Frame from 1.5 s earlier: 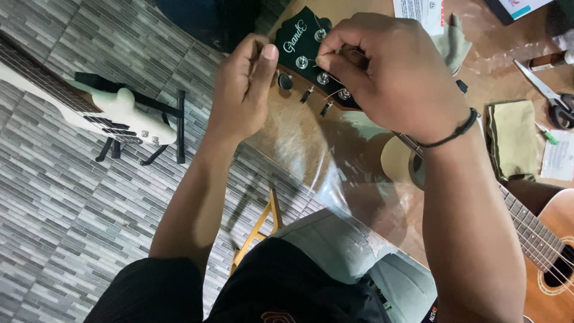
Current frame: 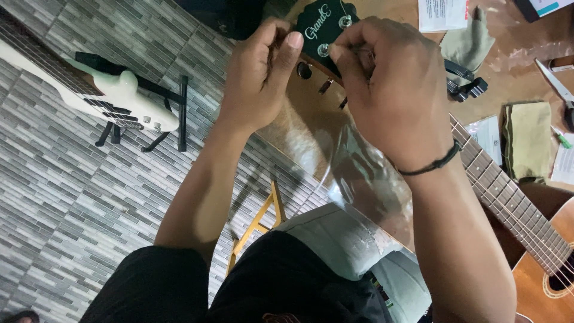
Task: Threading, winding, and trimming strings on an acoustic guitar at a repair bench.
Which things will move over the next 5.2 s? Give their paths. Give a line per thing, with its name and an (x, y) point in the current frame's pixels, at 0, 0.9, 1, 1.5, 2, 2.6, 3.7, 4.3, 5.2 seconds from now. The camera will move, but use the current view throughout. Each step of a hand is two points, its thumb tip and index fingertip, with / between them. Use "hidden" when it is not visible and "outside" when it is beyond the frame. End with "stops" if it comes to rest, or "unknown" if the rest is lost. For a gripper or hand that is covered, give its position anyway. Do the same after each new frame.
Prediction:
left hand: (297, 46)/(300, 50) (298, 43)/(304, 49) (298, 44)/(305, 46) (300, 47)/(302, 52) (300, 48)/(304, 48) (299, 49)/(302, 50) (323, 55)/(295, 53) (317, 57)/(297, 50) (312, 56)/(299, 49)
right hand: (340, 46)/(343, 55) (346, 45)/(351, 50) (350, 45)/(351, 50) (343, 50)/(346, 62) (344, 42)/(349, 59) (343, 38)/(349, 50) (341, 54)/(342, 52) (346, 47)/(343, 52) (350, 59)/(342, 58)

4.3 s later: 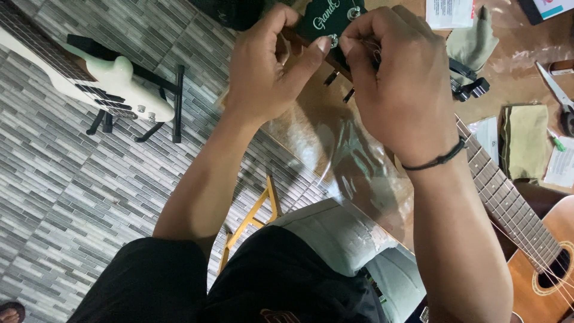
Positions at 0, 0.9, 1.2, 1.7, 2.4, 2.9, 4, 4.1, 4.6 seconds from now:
left hand: (324, 48)/(302, 40) (319, 47)/(305, 39) (321, 47)/(304, 41) (320, 53)/(305, 38) (319, 55)/(308, 39) (321, 52)/(306, 43) (317, 55)/(302, 37) stops
right hand: (354, 40)/(351, 44) (357, 52)/(349, 51) (360, 48)/(355, 51) (352, 53)/(348, 50) (342, 40)/(341, 46) (352, 42)/(346, 53) (357, 42)/(353, 50) (353, 49)/(350, 53) (357, 37)/(357, 42)

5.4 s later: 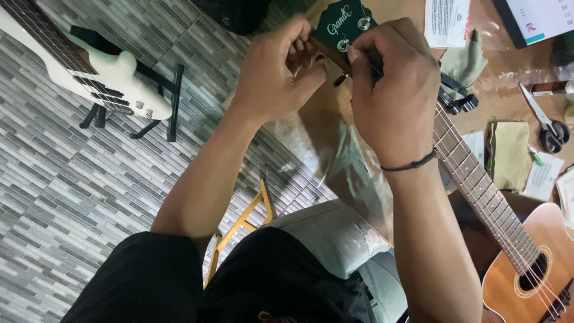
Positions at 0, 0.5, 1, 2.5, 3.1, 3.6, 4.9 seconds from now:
thin metal guitar string: (351, 47) (355, 53) (346, 49) (375, 78) (363, 83) (369, 75) (363, 72)
left hand: (323, 68)/(312, 58) (325, 63)/(313, 56) (330, 42)/(307, 58) (367, 84)/(369, 67) (358, 76)/(350, 89) (356, 71)/(353, 67) (361, 63)/(349, 74)
right hand: (366, 58)/(359, 55) (365, 61)/(361, 48) (358, 54)/(355, 56) (379, 76)/(383, 85) (372, 83)/(371, 89) (377, 73)/(380, 80) (371, 73)/(372, 75)

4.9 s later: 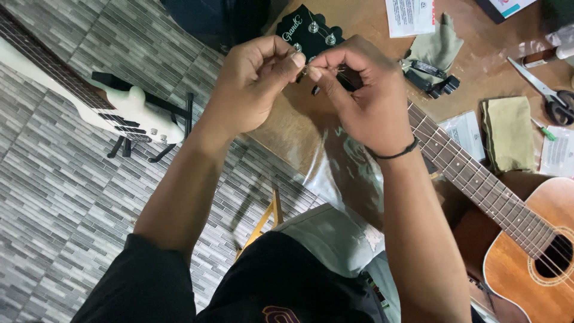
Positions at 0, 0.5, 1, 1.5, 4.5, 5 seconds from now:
thin metal guitar string: (308, 68) (319, 43) (313, 43) hidden hidden hidden
left hand: (304, 60)/(300, 72) (276, 28)/(275, 63) (282, 57)/(282, 54) (278, 58)/(283, 38) (289, 65)/(284, 48) (300, 66)/(280, 33)
right hand: (313, 67)/(314, 68) (324, 42)/(324, 44) (322, 40)/(325, 43) unknown

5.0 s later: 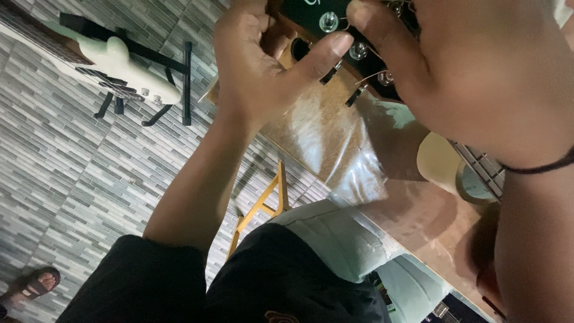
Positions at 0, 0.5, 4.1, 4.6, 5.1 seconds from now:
thin metal guitar string: hidden (341, 15) hidden (342, 25) (352, 21)
left hand: (340, 47)/outside (333, 33)/outside (323, 37)/outside (319, 33)/outside (314, 34)/outside

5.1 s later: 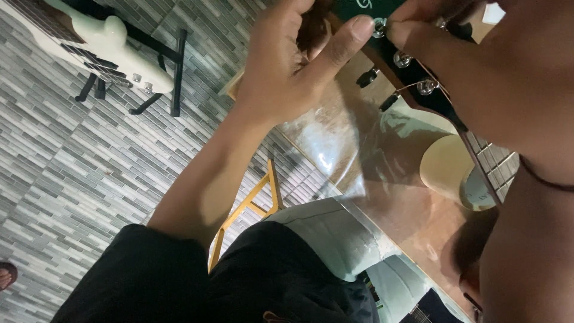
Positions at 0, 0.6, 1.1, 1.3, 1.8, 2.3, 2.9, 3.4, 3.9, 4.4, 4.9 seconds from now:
thin metal guitar string: (388, 27) (384, 34) (387, 28) (383, 30) (391, 29) (391, 26) (387, 29) (388, 29) (390, 27) (386, 27) (398, 11)
left hand: (361, 35)/outside (366, 41)/outside (365, 38)/outside (370, 38)/(357, 18) (365, 37)/(355, 13) (362, 36)/outside (364, 38)/(354, 16) (363, 38)/outside (368, 39)/(359, 11) (368, 35)/(361, 11) (387, 31)/(377, 11)
right hand: (410, 15)/(415, 24) (398, 25)/(411, 35) (410, 21)/(480, 31) (396, 23)/(405, 34) (393, 27)/(414, 29) (408, 14)/(414, 25) (407, 26)/(412, 25) (411, 25)/(413, 35) (392, 22)/(400, 30) (404, 22)/(409, 25) (429, 12)/(408, 17)

